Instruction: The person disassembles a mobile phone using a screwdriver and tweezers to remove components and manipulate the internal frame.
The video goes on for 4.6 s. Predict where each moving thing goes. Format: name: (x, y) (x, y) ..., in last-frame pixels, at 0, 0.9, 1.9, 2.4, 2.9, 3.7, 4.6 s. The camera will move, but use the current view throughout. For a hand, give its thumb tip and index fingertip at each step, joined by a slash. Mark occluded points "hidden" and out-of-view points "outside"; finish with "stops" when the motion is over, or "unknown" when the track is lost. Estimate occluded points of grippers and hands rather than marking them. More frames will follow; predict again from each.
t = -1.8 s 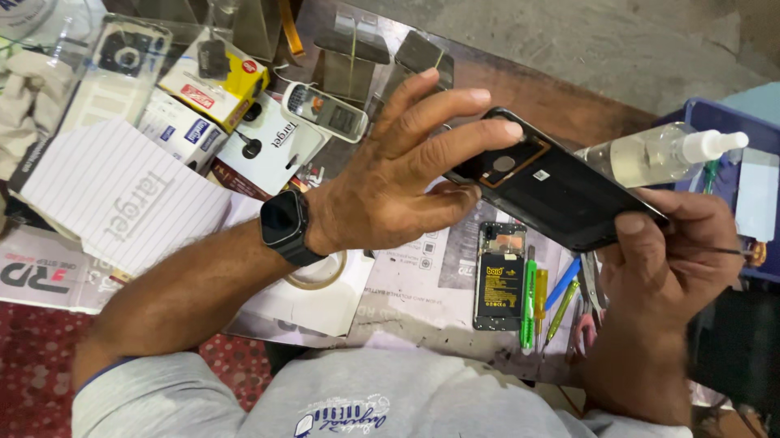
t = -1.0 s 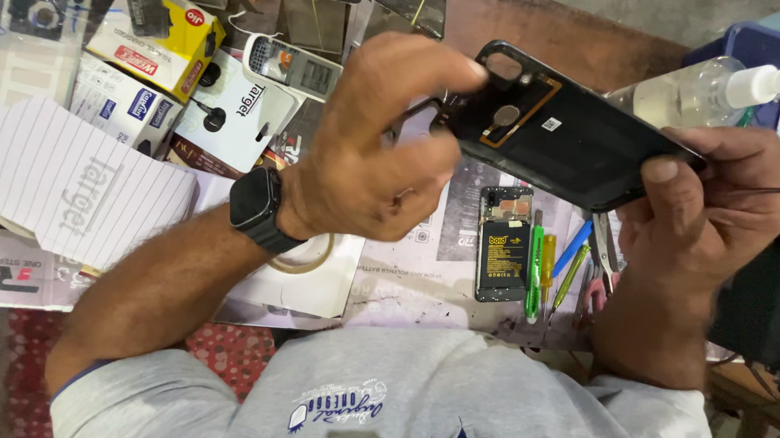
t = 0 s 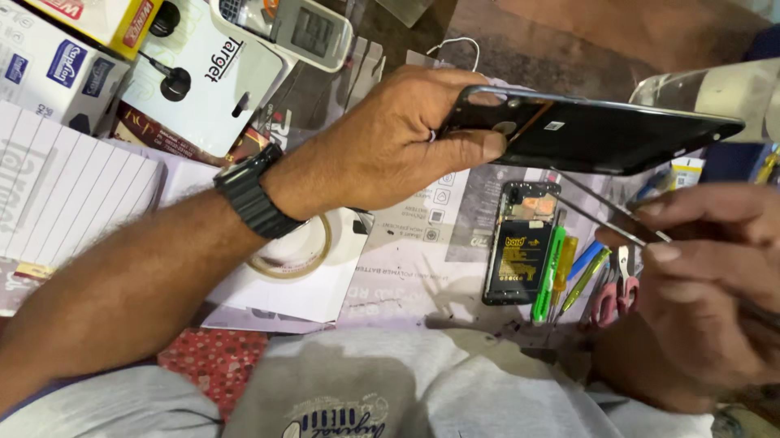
metal tweezers: (658, 241) (584, 239) (602, 214) (602, 214) (604, 213) (596, 211) (594, 211)
right hand: (629, 258)/(693, 235) (566, 250)/(597, 236) (580, 215)/(614, 202) (582, 216)/(615, 201) (584, 219)/(618, 201) (579, 214)/(611, 199) (582, 212)/(611, 202)

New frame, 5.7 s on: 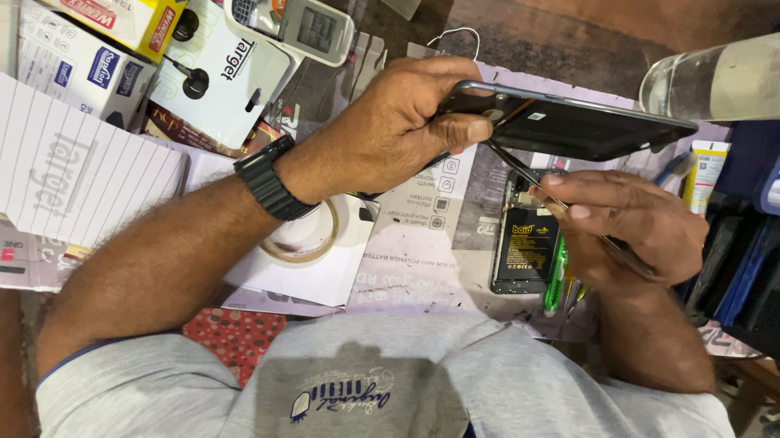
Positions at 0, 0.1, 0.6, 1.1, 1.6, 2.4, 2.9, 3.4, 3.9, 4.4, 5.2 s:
black phone back cover: (567, 122) (565, 120) (567, 120) (559, 119) (563, 135) (560, 136) stops
metal tweezers: (570, 207) (570, 205) (569, 209) (564, 207) (580, 204) (595, 191) (593, 196) (594, 182) (590, 176) (592, 178) (581, 196)
left hand: (488, 136)/(473, 128) (488, 134)/(471, 126) (486, 137)/(468, 127) (486, 135)/(463, 133) (484, 147)/(474, 137) (488, 152)/(486, 135) (484, 148)/(463, 140) (483, 152)/(474, 141) (483, 151)/(465, 141) (487, 153)/(481, 141) (485, 149)/(461, 143)
right hand: (554, 200)/(571, 202) (552, 199)/(577, 198) (556, 215)/(580, 201) (552, 199)/(568, 200) (565, 199)/(586, 195) (579, 187)/(604, 182) (577, 192)/(605, 191) (575, 182)/(605, 172) (578, 172)/(606, 165) (582, 169)/(612, 167) (567, 189)/(604, 184)

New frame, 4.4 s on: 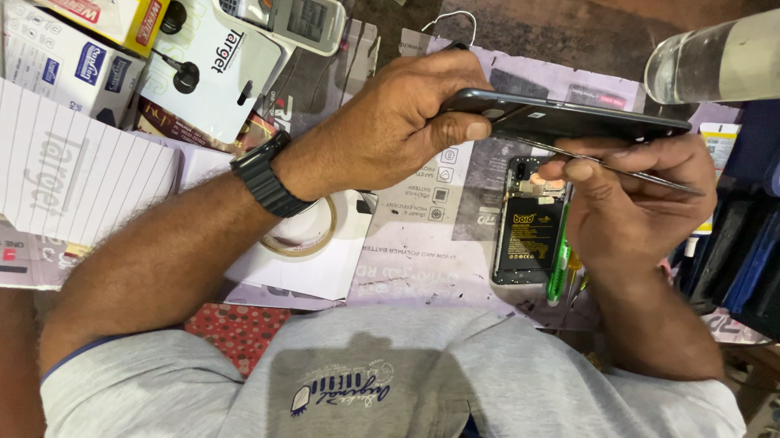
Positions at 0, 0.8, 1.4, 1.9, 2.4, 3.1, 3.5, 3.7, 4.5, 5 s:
black phone back cover: (563, 117) (560, 117) (557, 121) (555, 127) (555, 117) (542, 113) (525, 113) (526, 111) (528, 100) (537, 132)
metal tweezers: (597, 164) (585, 183) (585, 177) (589, 174) (588, 176) (626, 174) (602, 153) (599, 147) (633, 154) hidden
left hand: (487, 141)/(481, 128) (485, 137)/(460, 130) (485, 140)/(471, 131) (487, 139)/(493, 118) (488, 134)/(466, 128) (483, 136)/(502, 123) (484, 150)/(500, 138) (484, 145)/(499, 135) (483, 137)/(476, 127) (494, 171)/(483, 159)
right hand: (586, 156)/(617, 153) (570, 176)/(609, 171) (570, 170)/(608, 167) (568, 166)/(610, 164) (574, 175)/(613, 168) (635, 179)/(673, 166) (605, 159)/(636, 152) (600, 152)/(630, 145) (628, 153)/(673, 141) (517, 183)/(541, 163)

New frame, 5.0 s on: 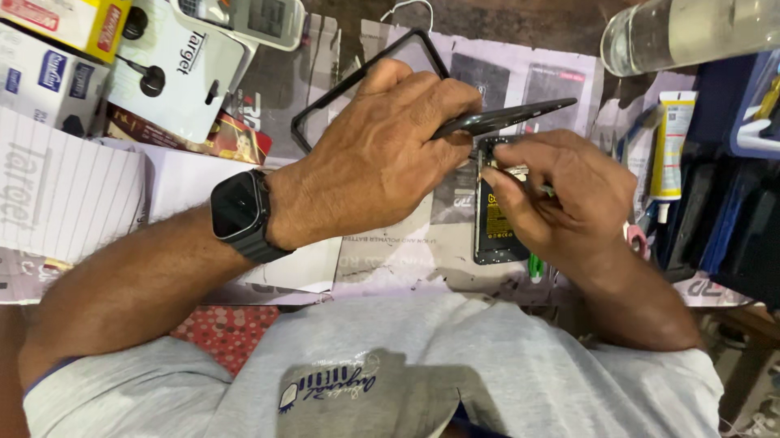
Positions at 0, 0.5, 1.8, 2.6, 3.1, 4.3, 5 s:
black phone back cover: (502, 119) (504, 126) (505, 121) (490, 107) stops
metal tweezers: hidden hidden hidden (612, 188) (580, 185) stops
left hand: (460, 164)/(449, 151) (463, 167)/(450, 157) (459, 172)/(447, 160) (437, 152)/(431, 135) (436, 155)/(430, 136) (438, 154)/(434, 137) (441, 157)/(437, 140)
right hand: (486, 174)/(509, 152) (477, 168)/(490, 157) (493, 177)/(499, 167) (577, 176)/(618, 163) (552, 181)/(585, 169) (546, 173)/(579, 161) (548, 177)/(578, 163)

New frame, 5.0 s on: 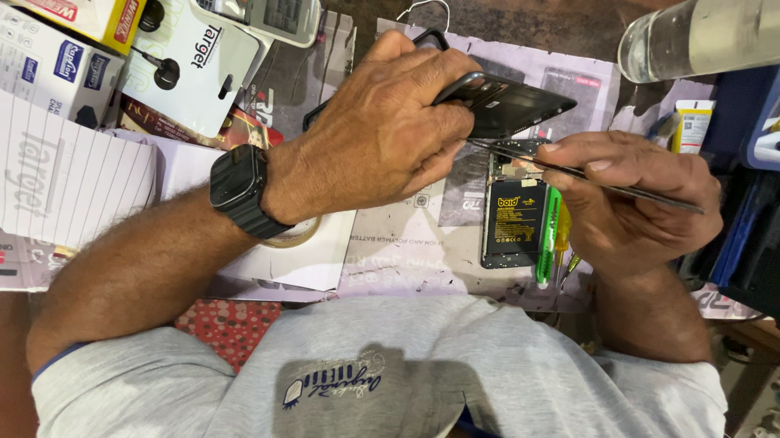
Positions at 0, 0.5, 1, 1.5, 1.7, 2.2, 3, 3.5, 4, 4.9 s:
black phone back cover: (502, 105) (510, 95) (525, 118) (528, 113) (519, 108) (533, 97) (532, 118) (537, 121) (538, 108) (544, 113)
metal tweezers: (585, 176) (614, 185) (575, 183) (575, 180) (574, 179) (589, 188) (604, 180) (605, 182) (611, 193) (601, 204)
left hand: (452, 150)/(448, 133) (444, 123)/(488, 81) (445, 129)/(464, 102) (439, 134)/(447, 116) (446, 134)/(468, 109) (444, 128)/(456, 102) (420, 124)/(489, 74) (424, 128)/(487, 79) (441, 131)/(467, 122) (442, 138)/(475, 128)
right hand: (557, 171)/(587, 157) (568, 171)/(619, 164) (553, 182)/(588, 165) (546, 171)/(581, 161) (545, 169)/(579, 159) (558, 188)/(590, 169) (575, 169)/(612, 158) (576, 172)/(614, 159) (575, 179)/(611, 167) (584, 229)/(608, 186)

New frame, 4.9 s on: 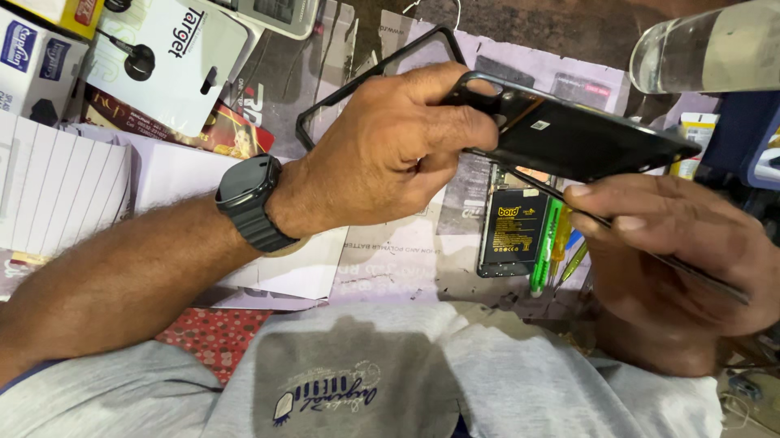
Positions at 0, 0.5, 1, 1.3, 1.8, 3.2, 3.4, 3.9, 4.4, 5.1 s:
black phone back cover: (568, 129) (559, 129) (564, 128) (567, 129) (566, 129) (563, 126) (561, 126) (561, 122) (549, 123) (555, 118)
metal tweezers: (615, 229) (602, 221) (600, 220) (596, 217) (593, 216) (594, 212) (592, 214) (590, 216) (580, 214) (602, 222)
left hand: (450, 146)/(491, 141) (450, 141)/(480, 144) (454, 142)/(483, 146) (454, 142)/(482, 148) (456, 142)/(481, 150) (457, 143)/(482, 147) (455, 148)/(481, 147) (456, 146)/(476, 149) (455, 147)/(462, 153) (457, 140)/(458, 147)
right hand: (592, 250)/(629, 214) (575, 219)/(610, 203) (562, 209)/(604, 199) (564, 199)/(601, 197) (560, 195)/(598, 195) (552, 193)/(594, 191) (549, 192)/(593, 193) (549, 196)/(589, 198) (542, 209)/(580, 197) (565, 208)/(606, 198)

